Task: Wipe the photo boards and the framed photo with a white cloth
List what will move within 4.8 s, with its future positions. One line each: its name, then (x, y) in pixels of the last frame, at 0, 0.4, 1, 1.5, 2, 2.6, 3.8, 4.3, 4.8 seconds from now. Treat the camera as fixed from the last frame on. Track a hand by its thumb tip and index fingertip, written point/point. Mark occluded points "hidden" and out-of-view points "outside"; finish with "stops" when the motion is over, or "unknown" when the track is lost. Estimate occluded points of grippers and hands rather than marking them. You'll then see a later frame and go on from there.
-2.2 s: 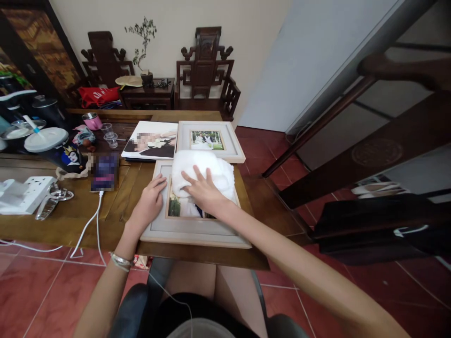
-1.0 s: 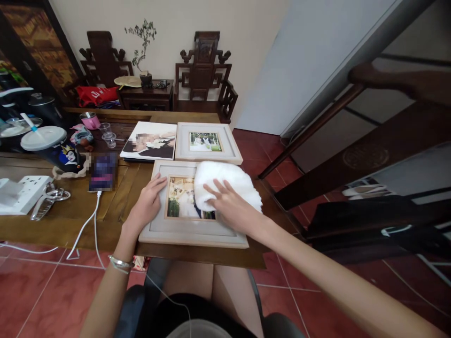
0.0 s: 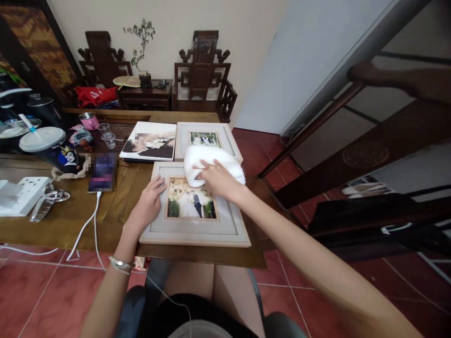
white fluffy cloth: (212, 166) (242, 192) (234, 173) (257, 238) (235, 171) (250, 204) (195, 214) (247, 225) (229, 234)
right hand: (211, 180)/(197, 182) (252, 218)/(224, 214) (241, 190)/(216, 185) (265, 274)/(236, 270) (233, 188)/(215, 181) (255, 227)/(235, 230) (180, 240)/(175, 241) (241, 252)/(230, 258) (210, 263)/(213, 269)

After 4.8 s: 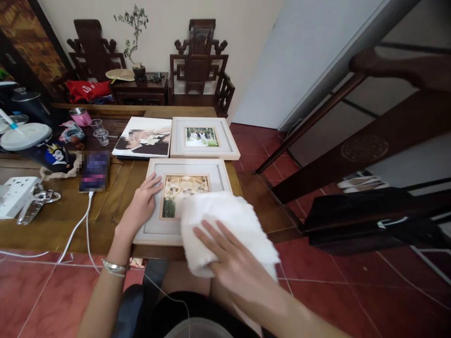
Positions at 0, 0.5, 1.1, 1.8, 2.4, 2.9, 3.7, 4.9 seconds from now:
white fluffy cloth: (225, 233) (235, 175) (212, 163) (239, 198) (236, 212) (217, 163) (214, 181) (196, 184)
right hand: (206, 263)/(209, 270) (233, 194)/(216, 191) (208, 176)/(197, 177) (248, 215)/(220, 213) (232, 235)/(217, 237) (211, 183)/(200, 178) (204, 200)/(192, 193) (189, 203)/(176, 201)

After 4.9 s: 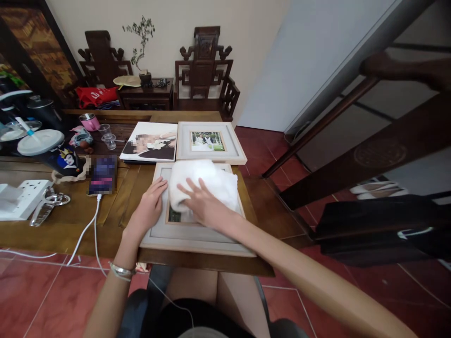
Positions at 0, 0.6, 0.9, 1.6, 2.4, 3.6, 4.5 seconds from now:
white fluffy cloth: (202, 188) (193, 181) (187, 184) (189, 233) (222, 230) (208, 165) (244, 175)
left hand: (161, 195)/(171, 185) (162, 191)/(161, 171) (159, 195)/(155, 167) (162, 187)/(169, 182) (164, 190)/(168, 178) (157, 200)/(173, 198) (157, 197)/(174, 190)
right hand: (195, 208)/(182, 205) (183, 203)/(170, 195) (164, 204)/(159, 195) (174, 269)/(165, 256) (210, 260)/(200, 264) (203, 179)/(192, 181) (243, 193)/(222, 190)

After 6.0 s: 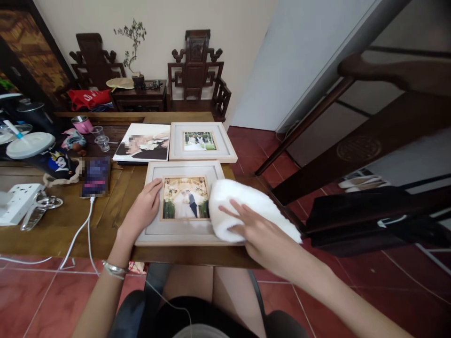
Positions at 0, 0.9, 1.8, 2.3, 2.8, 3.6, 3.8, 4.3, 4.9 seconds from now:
white fluffy cloth: (247, 210) (237, 191) (228, 181) (234, 214) (211, 168) (209, 175) (207, 176) (204, 205) (204, 215)
right hand: (256, 241)/(225, 236) (241, 212)/(215, 205) (227, 200)/(207, 195) (228, 240)/(211, 236) (207, 187)/(195, 181) (202, 194)/(188, 187) (202, 196)/(188, 190) (205, 229)/(180, 224) (211, 238)/(181, 240)

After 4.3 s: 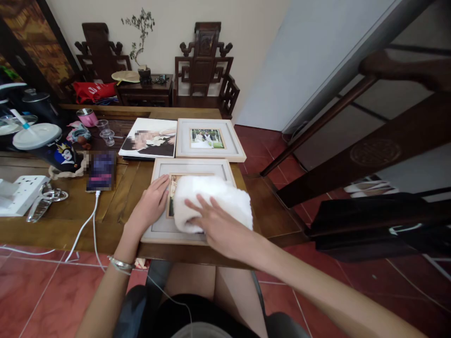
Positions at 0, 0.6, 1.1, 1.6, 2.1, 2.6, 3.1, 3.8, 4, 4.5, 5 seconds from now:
white fluffy cloth: (211, 204) (211, 214) (196, 171) (219, 223) (223, 224) (198, 219) (275, 228) (266, 227) (257, 208) (243, 174) (242, 183)
left hand: (168, 190)/(174, 178) (167, 190)/(174, 178) (169, 187)/(164, 166) (167, 189)/(172, 178) (162, 192)/(173, 180) stops
right hand: (212, 228)/(186, 222) (219, 238)/(187, 238) (189, 193)/(172, 186) (229, 253)/(197, 257) (216, 252)/(197, 252) (191, 250)/(175, 248) (281, 262)/(249, 264) (277, 264)/(246, 262) (266, 237)/(241, 239) (247, 194)/(225, 194) (261, 199)/(229, 195)

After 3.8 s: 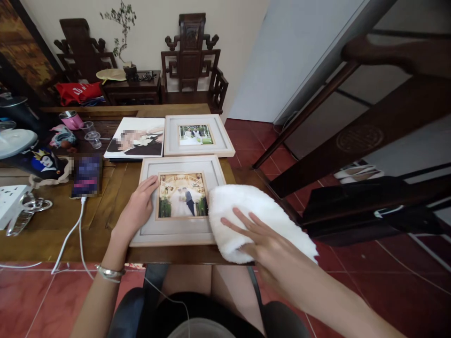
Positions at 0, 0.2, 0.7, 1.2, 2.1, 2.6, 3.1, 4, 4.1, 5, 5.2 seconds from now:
white fluffy cloth: (255, 223) (245, 204) (231, 170) (228, 180) (230, 161) (239, 192) (241, 195) (224, 166) (216, 160) (209, 167) (211, 172)
right hand: (266, 259)/(237, 259) (255, 232)/(231, 236) (235, 190)/(214, 192) (247, 195)/(216, 193) (231, 177)/(213, 177) (249, 215)/(223, 216) (246, 223)/(225, 225) (225, 183)/(207, 179) (214, 179)/(201, 175) (206, 187)/(191, 181) (204, 191)/(194, 186)

